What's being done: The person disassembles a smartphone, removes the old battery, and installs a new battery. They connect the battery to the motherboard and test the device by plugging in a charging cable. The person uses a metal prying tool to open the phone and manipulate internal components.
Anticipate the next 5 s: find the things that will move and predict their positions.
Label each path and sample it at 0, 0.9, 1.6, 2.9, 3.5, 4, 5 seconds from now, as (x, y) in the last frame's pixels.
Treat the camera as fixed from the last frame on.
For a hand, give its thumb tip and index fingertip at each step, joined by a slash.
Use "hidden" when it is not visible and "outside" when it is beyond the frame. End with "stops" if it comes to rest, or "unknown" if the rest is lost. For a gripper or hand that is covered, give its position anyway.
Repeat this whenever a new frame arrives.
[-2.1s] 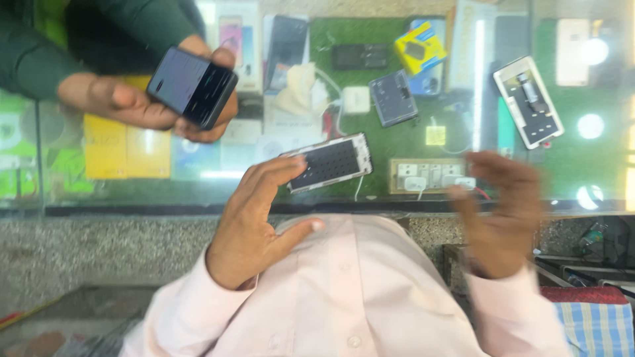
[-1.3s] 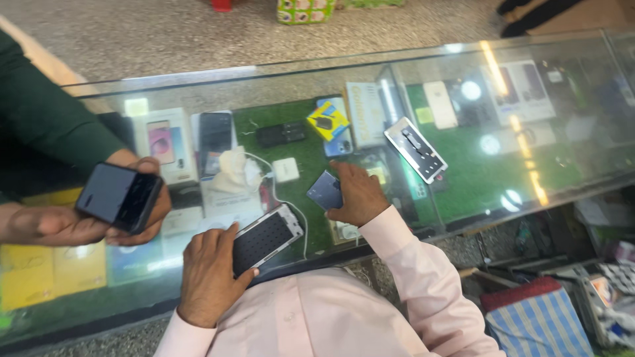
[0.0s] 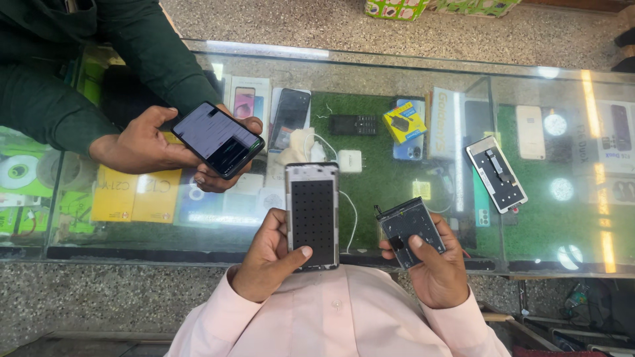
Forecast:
opened smartphone chassis: (313, 215) (307, 217) (325, 245) (325, 219) (347, 212) (329, 211) (317, 207)
black phone battery: (411, 233) (412, 224) (398, 229) (390, 231) (381, 205) stops
phone display panel with flex cable: (496, 175) (496, 175) (496, 175) (496, 175) (496, 175) (496, 173) (470, 192)
left hand: (308, 248)/(303, 221) (301, 245)/(296, 230) (309, 231)/(312, 239) (307, 235)/(305, 191) (307, 228)/(303, 186) (301, 217)/(289, 173) (304, 219)/(288, 179)
right hand: (416, 238)/(417, 216) (444, 228)/(420, 209) (434, 232)/(412, 212) (401, 233)/(405, 219) (427, 212)/(445, 193) (491, 209)/(542, 176) (491, 203)/(512, 187)

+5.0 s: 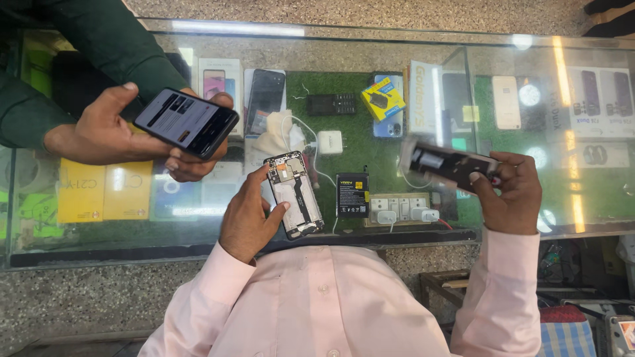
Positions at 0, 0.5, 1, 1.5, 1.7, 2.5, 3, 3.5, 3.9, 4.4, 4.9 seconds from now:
opened smartphone chassis: (294, 195) (302, 185) (302, 185) (302, 185) (302, 185) (302, 185) (302, 185) (300, 195) (301, 203) (305, 212) (287, 221)
phone display panel with flex cable: (451, 167) (370, 213) (350, 178) (382, 202) (376, 198) (361, 191) (392, 178) (340, 166) (364, 163) (435, 185) (396, 199)
left hand: (286, 207)/(266, 167) (352, 224)/(360, 209) (338, 199)/(338, 185) (348, 221)/(355, 199) (347, 219)/(351, 199) (343, 213)/(344, 191) (319, 205)/(315, 177) (281, 210)/(269, 188) (290, 213)/(272, 177) (276, 188)/(295, 168) (278, 221)/(299, 180)
right hand: (472, 176)/(491, 159) (395, 182)/(410, 143) (378, 201)/(359, 192) (353, 227)/(348, 204) (352, 233)/(350, 196) (393, 206)/(351, 188) (424, 198)/(364, 172) (368, 174)/(326, 169) (397, 176)/(350, 160) (454, 223)/(408, 175) (401, 238)/(384, 193)

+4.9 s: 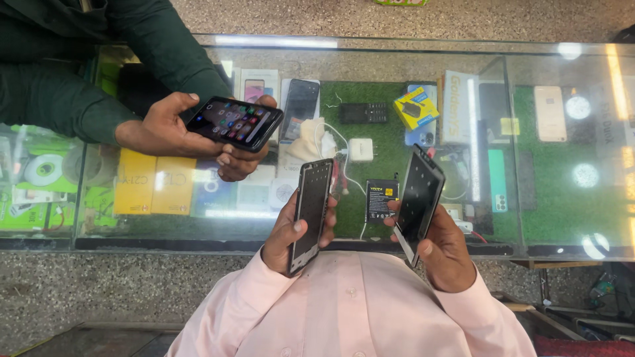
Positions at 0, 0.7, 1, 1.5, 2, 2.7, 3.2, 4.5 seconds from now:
opened smartphone chassis: (311, 215) (286, 202) (297, 205) (311, 208) (333, 214) (339, 219) (341, 221) (325, 210)
phone display panel with flex cable: (419, 205) (376, 229) (375, 229) (365, 214) (345, 206) (346, 213) (346, 214) (330, 199)
left hand: (302, 222)/(324, 184) (294, 235)/(303, 173) (307, 238)/(308, 174) (327, 240)/(311, 172) (354, 241)/(306, 158) (357, 235)/(315, 160) (358, 242)/(318, 161) (330, 221)/(297, 163)
right hand: (423, 245)/(407, 200) (388, 279)/(395, 206) (386, 276)/(396, 203) (375, 259)/(387, 195) (370, 241)/(371, 193) (355, 243)/(350, 205) (352, 247)/(347, 208) (346, 247)/(350, 217)

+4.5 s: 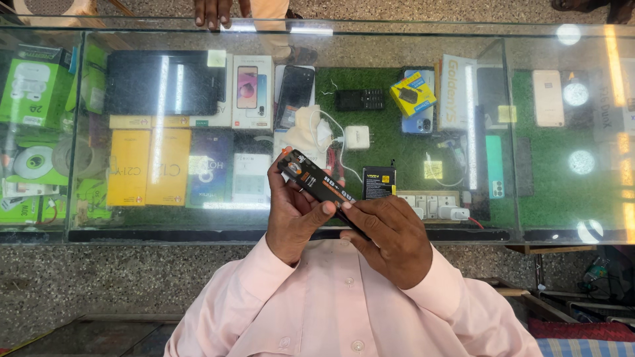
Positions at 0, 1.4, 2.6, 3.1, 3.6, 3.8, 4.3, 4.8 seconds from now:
opened smartphone chassis: (325, 192) (353, 208) (356, 215) stops
left hand: (329, 208)/(295, 150) (335, 220)/(337, 170) (332, 217)/(334, 181) (342, 224)/(341, 189) (337, 217)/(333, 184) (335, 212)/(333, 179) (336, 208)/(335, 174) (341, 215)/(340, 181)
right hand: (345, 235)/(348, 205) (353, 212)/(362, 169) (355, 229)/(364, 226) (356, 231)/(365, 235) (359, 235)/(366, 228) (358, 237)/(362, 226) (360, 232)/(362, 223) (363, 232)/(369, 229)

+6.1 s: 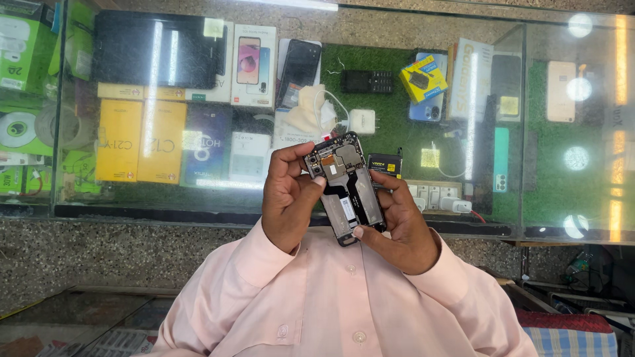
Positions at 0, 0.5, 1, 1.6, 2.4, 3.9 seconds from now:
opened smartphone chassis: (346, 188) (356, 197) (327, 180) (324, 194) (332, 191) (342, 194)
black phone battery: (386, 169) (386, 169) (386, 169) (376, 179) (374, 210) (324, 207)
left hand: (318, 179)/(312, 147) (336, 191)/(332, 157) (301, 174)/(289, 142) (300, 180)/(308, 155) (327, 206)/(321, 161) (336, 207)/(333, 163)
right hand: (359, 230)/(370, 172) (357, 199)/(374, 160) (399, 177)/(413, 147) (376, 206)/(383, 150) (388, 221)/(386, 202) (361, 205)/(376, 182)

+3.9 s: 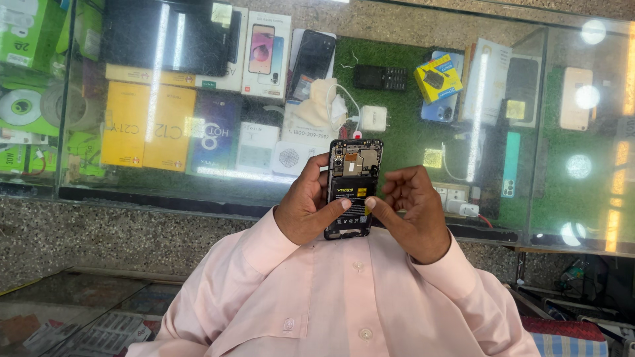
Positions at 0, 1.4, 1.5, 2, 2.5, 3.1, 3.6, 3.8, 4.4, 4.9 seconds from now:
opened smartphone chassis: (352, 189) (359, 191) (359, 191) (359, 195) (359, 186) (377, 211) stops
black phone battery: (350, 202) (358, 206) (357, 206) (354, 209) (363, 202) (387, 223) (392, 221) (391, 213) (382, 209) (383, 210)
left hand: (346, 202)/(345, 158) (347, 183)/(352, 167) (349, 189)/(352, 167) (353, 195)/(350, 174) (349, 193)/(341, 167) (367, 201)/(364, 190) (367, 194)/(361, 186) (363, 202)/(364, 193) (361, 197)/(357, 190) (361, 198)/(365, 179)
right hand: (371, 202)/(387, 179) (380, 195)/(390, 176) (382, 194)/(393, 176) (387, 187)/(390, 179) (382, 194)/(383, 170) (386, 214)/(383, 195) (387, 212)/(386, 192) (389, 217)/(391, 195) (386, 216)/(391, 194) (383, 219)/(387, 194)

